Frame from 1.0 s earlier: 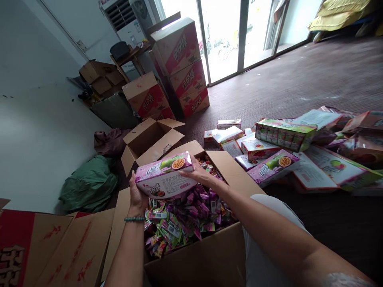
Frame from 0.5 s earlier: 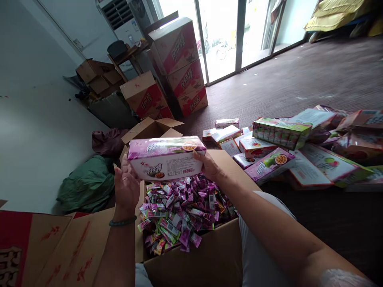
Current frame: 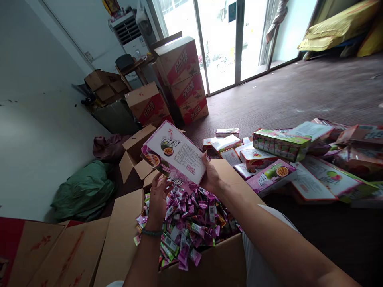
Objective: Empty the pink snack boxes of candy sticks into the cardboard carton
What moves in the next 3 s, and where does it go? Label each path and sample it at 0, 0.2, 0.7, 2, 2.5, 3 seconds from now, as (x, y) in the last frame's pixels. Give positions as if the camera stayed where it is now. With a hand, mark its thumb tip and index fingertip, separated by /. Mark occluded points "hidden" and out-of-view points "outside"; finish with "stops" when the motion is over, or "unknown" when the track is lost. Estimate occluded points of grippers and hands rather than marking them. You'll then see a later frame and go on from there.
pink-purple passion fruit snack box: (175, 155) (175, 156) (183, 154) (226, 129) (219, 129) (214, 132)
left hand: (165, 178)/(163, 172) (181, 179)/(161, 167) (187, 195)/(165, 176) (226, 227)/(223, 208) (197, 169)/(191, 165) (196, 172)/(191, 165)
right hand: (205, 152)/(190, 155) (199, 157)/(182, 168) (201, 159)/(188, 160) (252, 141)/(231, 138) (249, 138)/(234, 134) (242, 138)/(228, 135)

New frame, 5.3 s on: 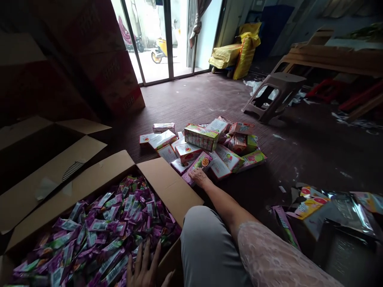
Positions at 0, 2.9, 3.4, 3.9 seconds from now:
pink-purple passion fruit snack box: (199, 167) hidden outside outside

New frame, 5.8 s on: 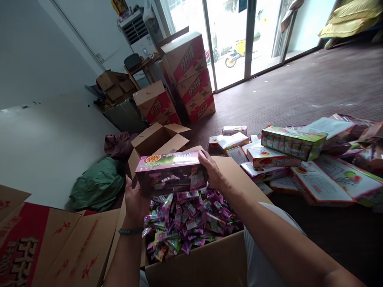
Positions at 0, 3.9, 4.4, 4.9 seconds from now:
green guava snack box: (293, 143) (280, 141) (187, 165) (166, 207)
right hand: (199, 155)/(193, 150) (281, 148)/(292, 144) (224, 151)/(213, 162) (182, 187)/(175, 194)

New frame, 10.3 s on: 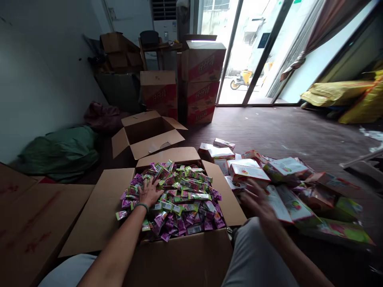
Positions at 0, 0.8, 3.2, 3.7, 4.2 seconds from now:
orange-pink and white snack box: (278, 205) (278, 205) hidden (236, 171) (170, 206)
right hand: (249, 201)/(252, 181) (183, 177)/(184, 168) unknown

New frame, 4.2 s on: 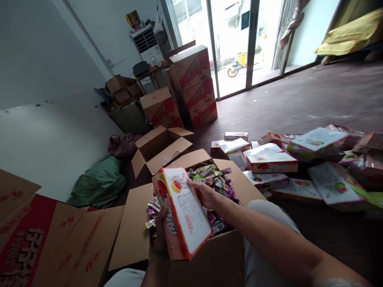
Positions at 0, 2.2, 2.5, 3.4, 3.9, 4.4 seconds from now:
orange-pink and white snack box: (182, 212) (173, 191) (157, 185) (174, 177) (176, 164) (195, 148)
right hand: (185, 183)/(181, 189) (189, 177)/(192, 181) (181, 189)/(179, 179) (189, 170)/(189, 158) (200, 159)/(196, 154) (222, 147)/(211, 145)

